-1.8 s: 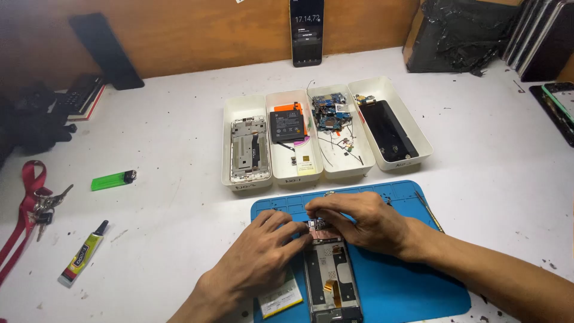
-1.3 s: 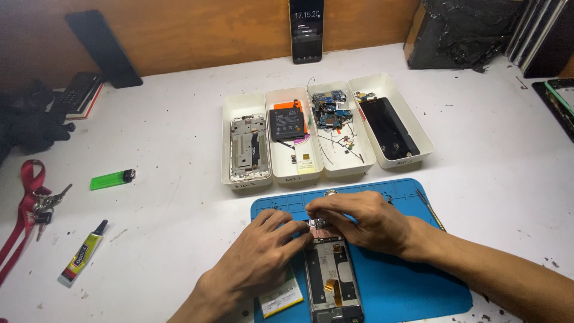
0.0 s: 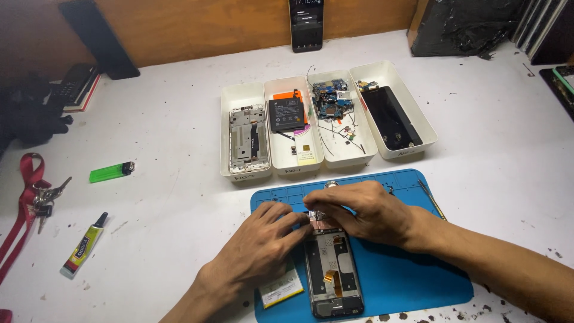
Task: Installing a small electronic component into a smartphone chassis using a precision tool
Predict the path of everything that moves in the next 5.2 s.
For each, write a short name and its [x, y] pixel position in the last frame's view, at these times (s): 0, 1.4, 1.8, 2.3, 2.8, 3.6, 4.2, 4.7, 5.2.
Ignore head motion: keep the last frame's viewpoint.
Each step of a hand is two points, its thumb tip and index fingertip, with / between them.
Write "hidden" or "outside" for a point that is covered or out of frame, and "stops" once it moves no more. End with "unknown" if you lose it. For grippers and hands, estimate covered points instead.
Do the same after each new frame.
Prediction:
small black precision screwdriver: hidden [388, 147] [384, 150] [384, 157] [380, 160] [373, 175] [366, 199] stops
left hand: [295, 238]/[311, 227] [233, 186]/[243, 181] [241, 190]/[251, 187] [247, 191]/[254, 189] [248, 193]/[256, 188] [265, 203]/[269, 188] [330, 221]/[334, 197] [331, 225]/[333, 199] [335, 228]/[337, 197]
right hand: [318, 215]/[307, 202] [404, 152]/[394, 148] [397, 161]/[384, 150] [392, 171]/[381, 160] [388, 174]/[378, 164] [379, 190]/[372, 172] [364, 202]/[361, 201] [363, 203]/[364, 204] [366, 208]/[361, 200]

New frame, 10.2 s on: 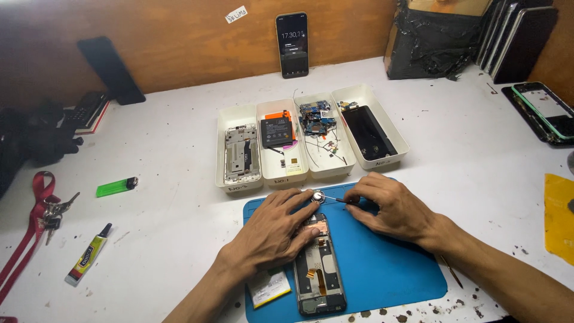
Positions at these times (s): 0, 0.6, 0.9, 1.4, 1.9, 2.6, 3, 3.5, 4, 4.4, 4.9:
left hand: [320, 231]/[320, 202] [319, 231]/[320, 202] [321, 232]/[321, 202] [320, 232]/[321, 201] [319, 231]/[321, 204] [319, 232]/[320, 203] [321, 232]/[320, 203] [320, 232]/[321, 202] [313, 226]/[321, 204] [310, 223]/[319, 204] [312, 222]/[320, 202]
right hand: [348, 210]/[344, 200] [349, 211]/[346, 204] [345, 211]/[341, 202] [346, 209]/[343, 200] [347, 209]/[344, 202] [349, 208]/[346, 200] [348, 208]/[345, 200] [349, 208]/[347, 201] [346, 202]/[343, 198] [348, 192]/[345, 190] [345, 199]/[341, 196]

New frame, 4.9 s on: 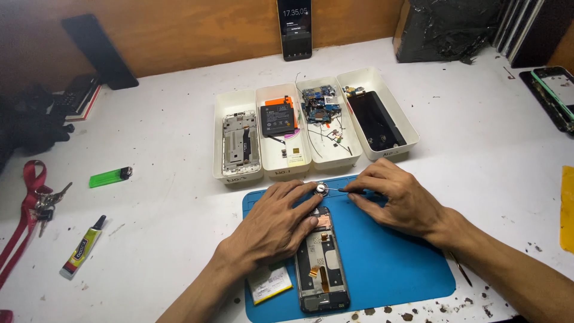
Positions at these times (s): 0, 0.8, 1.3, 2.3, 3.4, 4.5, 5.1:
small black precision screwdriver: [345, 190] [347, 193] [347, 190] [362, 203] [347, 192] [340, 192] [359, 206]
left hand: [315, 216]/[324, 195] [316, 219]/[324, 196] [316, 219]/[323, 197] [253, 179]/[256, 177] [306, 223]/[312, 196] [317, 216]/[321, 198] [316, 215]/[320, 199]
right hand: [351, 192]/[346, 189] [351, 196]/[348, 192] [352, 191]/[349, 188] [354, 208]/[351, 212] [353, 205]/[341, 193] [345, 196]/[339, 192] [351, 206]/[346, 204]

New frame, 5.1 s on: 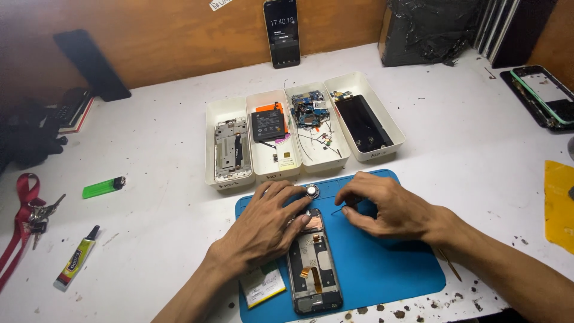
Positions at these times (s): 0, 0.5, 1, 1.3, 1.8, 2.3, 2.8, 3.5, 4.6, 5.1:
small black precision screwdriver: [348, 206] [349, 208] [349, 214] [350, 215] [369, 182] [390, 148] [375, 165] [370, 168] [353, 182] [350, 185]
left hand: [307, 217]/[310, 201] [229, 202]/[229, 197] [223, 203]/[225, 206] [226, 209]/[231, 205] [228, 209]/[234, 206] [228, 213]/[233, 203] [227, 214]/[232, 202] [228, 215]/[232, 203] [230, 215]/[236, 201] [231, 216]/[237, 202]
right hand: [340, 207]/[335, 205] [342, 220]/[330, 212] [339, 216]/[330, 213] [341, 217]/[335, 216] [348, 204]/[343, 205] [385, 150]/[378, 149] [370, 169]/[367, 157] [365, 175]/[363, 165] [354, 185]/[348, 179] [353, 179]/[345, 180]

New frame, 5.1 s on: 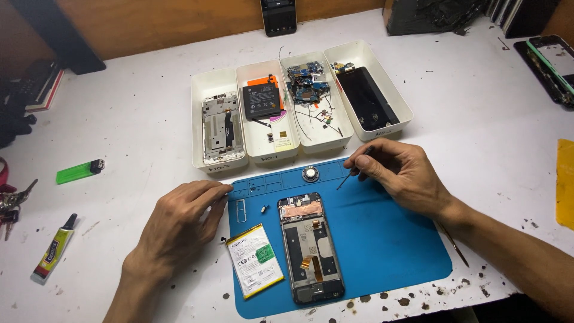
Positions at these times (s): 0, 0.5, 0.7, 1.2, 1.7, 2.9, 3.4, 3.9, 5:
small black precision screwdriver: [355, 168] [350, 170] [349, 171] [346, 173] [344, 175] [340, 178] stops
left hand: [224, 203]/[229, 187] [225, 204]/[230, 187] [225, 204]/[230, 188] [224, 204]/[230, 187] [225, 204]/[232, 190] [228, 204]/[235, 190] [307, 245]/[311, 209] [306, 245]/[308, 212] [309, 250]/[311, 210]
right hand: [359, 162]/[350, 162] [355, 170]/[346, 164] [355, 172]/[344, 165] [352, 175]/[342, 167] [351, 177]/[340, 171] [346, 180]/[336, 174] stops

